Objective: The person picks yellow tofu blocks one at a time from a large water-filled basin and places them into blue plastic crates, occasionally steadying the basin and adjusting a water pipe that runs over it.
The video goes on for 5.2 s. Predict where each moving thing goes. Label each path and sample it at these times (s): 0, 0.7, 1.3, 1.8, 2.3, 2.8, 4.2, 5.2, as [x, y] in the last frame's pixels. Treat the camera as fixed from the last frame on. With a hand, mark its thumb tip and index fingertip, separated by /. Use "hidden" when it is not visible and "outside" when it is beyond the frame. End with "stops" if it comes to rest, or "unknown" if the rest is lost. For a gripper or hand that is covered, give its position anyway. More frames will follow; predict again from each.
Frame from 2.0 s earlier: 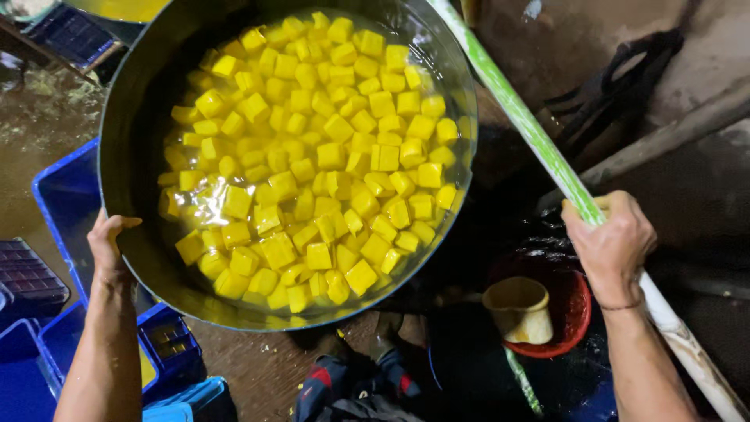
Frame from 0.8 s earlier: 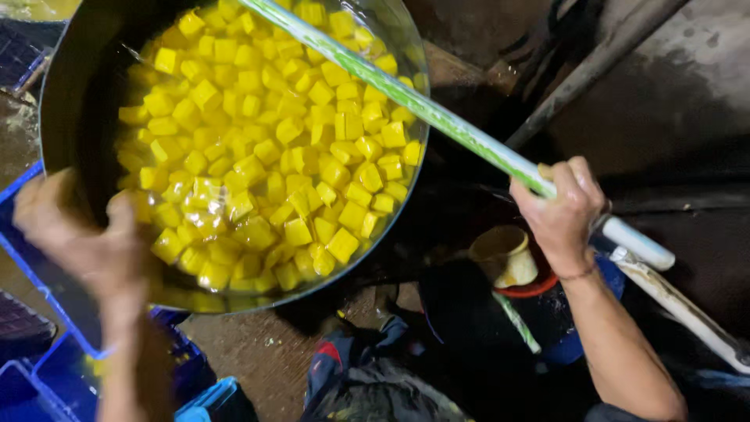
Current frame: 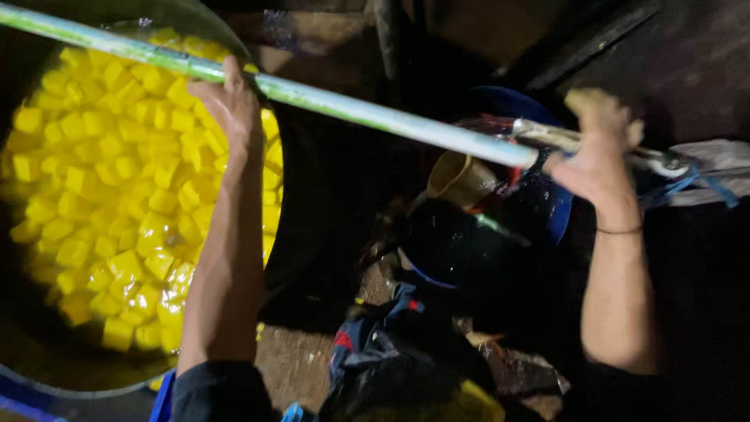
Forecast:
long white and green pipe: [252, 84] [252, 72] [241, 74] [245, 74] [243, 86] [241, 85] [244, 75] [242, 72]
left hand: [229, 49]/[210, 59] [217, 41]/[179, 40] [210, 45]/[178, 49] [209, 47]/[185, 47] [180, 95]/[195, 77] [176, 37]/[199, 51] [174, 39]/[196, 41] [151, 44]/[163, 36]
right hand: [543, 149]/[558, 100] [525, 153]/[537, 132] [528, 146]/[540, 123] [531, 149]/[543, 122] [531, 148]/[542, 117] [528, 143]/[545, 112] [527, 140]/[540, 112] [527, 137]/[537, 108]

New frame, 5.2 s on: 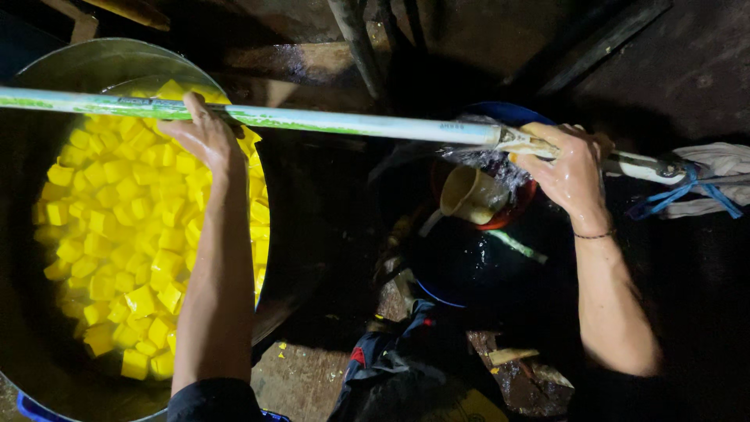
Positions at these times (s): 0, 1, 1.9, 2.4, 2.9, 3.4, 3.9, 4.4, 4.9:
long white and green pipe: [240, 115] [241, 117] [313, 87] [264, 87] [302, 87] [305, 105] [301, 75] [147, 136] [147, 136]
left hand: [156, 99]/[167, 91] [170, 100]/[193, 99] [258, 72]/[229, 95] [239, 77]/[253, 97] [217, 66]/[219, 89] [226, 92]/[227, 109] [224, 115]/[223, 123] [226, 355]/[225, 343] [227, 334]/[232, 328]
right hand: [516, 158]/[524, 128] [514, 160]/[522, 131] [524, 155]/[534, 128] [518, 158]/[528, 133] [531, 157]/[542, 127] [549, 166]/[559, 133] [527, 122]/[549, 82] [225, 364]/[212, 353] [217, 380]/[216, 365]

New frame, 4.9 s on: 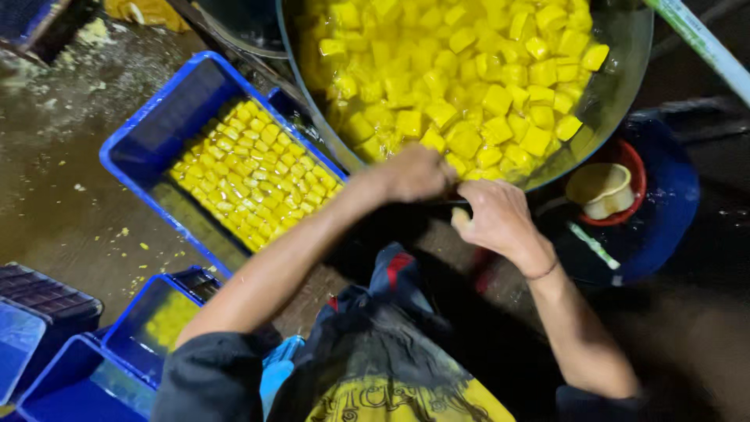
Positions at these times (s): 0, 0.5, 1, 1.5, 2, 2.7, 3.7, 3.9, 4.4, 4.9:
handful of yellow tofu blocks: hidden hidden hidden outside [390, 1] [294, 113] [310, 199] hidden hidden hidden
left hand: [448, 178]/[437, 179] [434, 153]/[433, 154] [390, 58]/[391, 39] outside outside [270, 109]/[276, 90] [291, 190]/[296, 192] [294, 103]/[280, 91] [420, 169]/[423, 164] [446, 79]/[437, 63]
right hand: [461, 207]/[464, 194] [482, 127]/[472, 109] [427, 19]/[453, 14] outside outside [319, 132]/[312, 102] [291, 203]/[296, 181] [361, 162]/[360, 147] [478, 169]/[465, 159] [428, 39]/[433, 21]

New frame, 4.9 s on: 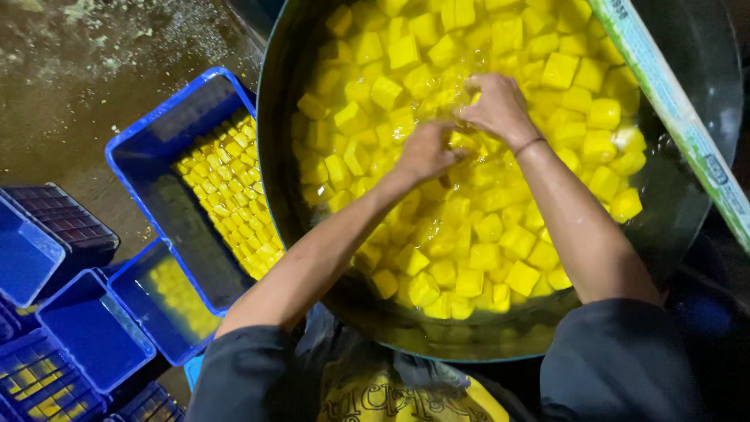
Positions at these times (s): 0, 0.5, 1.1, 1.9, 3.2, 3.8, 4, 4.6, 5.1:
handful of yellow tofu blocks: hidden [472, 106] [315, 64] [267, 252] hidden hidden hidden hidden hidden
handful of yellow tofu blocks: hidden hidden hidden hidden hidden hidden hidden [445, 78] [356, 43]
left hand: [462, 155]/[459, 133] [445, 78]/[467, 70] [266, 41]/[288, 30] [249, 225]/[273, 200] [433, 178]/[451, 162] [411, 69]/[415, 50] [410, 88]/[419, 67] [420, 46]/[446, 34] [315, 35]/[340, 11]
right hand: [454, 108]/[466, 88] [468, 106]/[476, 84] [410, 98]/[399, 74] [245, 284]/[235, 243] [455, 202]/[460, 169] [465, 55]/[452, 34] [461, 64]/[456, 35] [447, 87]/[451, 69] [423, 43]/[412, 45]

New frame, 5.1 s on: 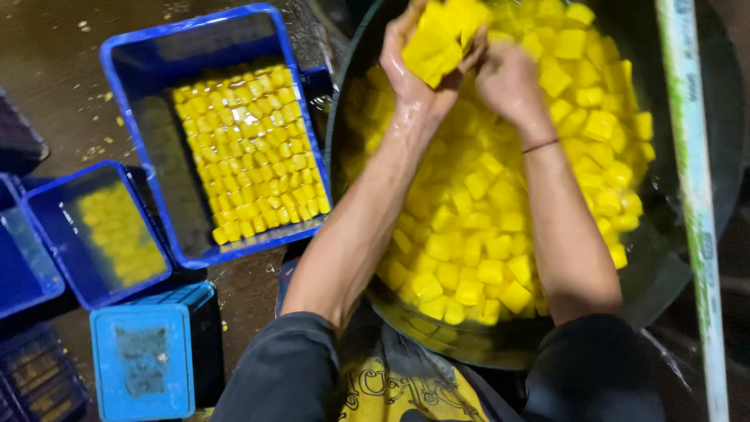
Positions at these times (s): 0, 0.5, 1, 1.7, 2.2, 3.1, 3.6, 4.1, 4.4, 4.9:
handful of yellow tofu blocks: [441, 38] [303, 85] [261, 201] [256, 217] hidden hidden hidden hidden hidden hidden
handful of yellow tofu blocks: hidden hidden hidden hidden hidden hidden [495, 121] [434, 46] [327, 41] [287, 174]
left hand: [406, 15]/[439, 2] [271, 68]/[301, 43] [243, 172]/[283, 159] [256, 225]/[256, 223] [426, 182]/[455, 168] [440, 149]/[452, 135] [484, 87]/[503, 87] [400, 16]/[426, 4] outside [293, 158]/[312, 142]
right hand: [482, 60]/[469, 58] [398, 127]/[403, 96] [219, 219]/[223, 177] [227, 204]/[238, 187] [463, 234]/[474, 207] [487, 124]/[494, 94] [497, 129]/[504, 114] [465, 75]/[449, 56] [421, 91]/[416, 69] [252, 211]/[259, 152]

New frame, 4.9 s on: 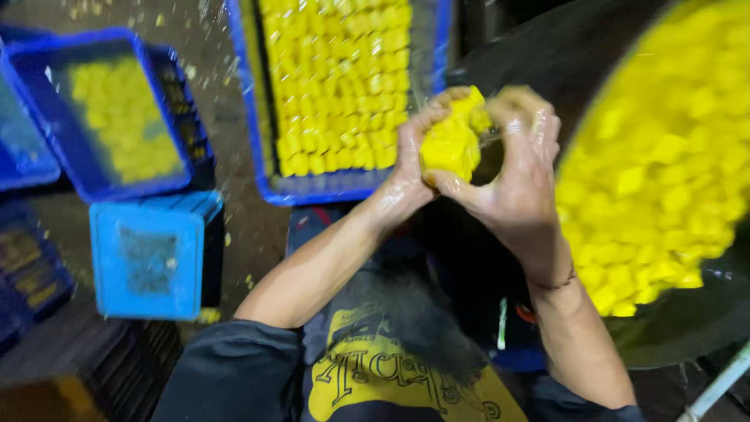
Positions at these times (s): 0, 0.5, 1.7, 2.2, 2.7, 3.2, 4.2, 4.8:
handful of yellow tofu blocks: [454, 138] [374, 120] hidden hidden hidden hidden hidden hidden
handful of yellow tofu blocks: hidden hidden hidden hidden [667, 108] [660, 113] [420, 133] [291, 130]
left hand: [437, 113]/[461, 99] [308, 96]/[343, 96] [507, 183]/[512, 183] [619, 132]/[619, 133] [657, 91]/[661, 64] [644, 70]/[666, 66] [413, 100]/[432, 79] [279, 134]/[289, 132]
right hand: [438, 182]/[480, 123] [353, 124]/[382, 105] [563, 217]/[572, 197] [657, 110]/[673, 84] [686, 140]/[693, 118] [703, 120]/[727, 89] [400, 186]/[442, 100] [275, 131]/[289, 106]

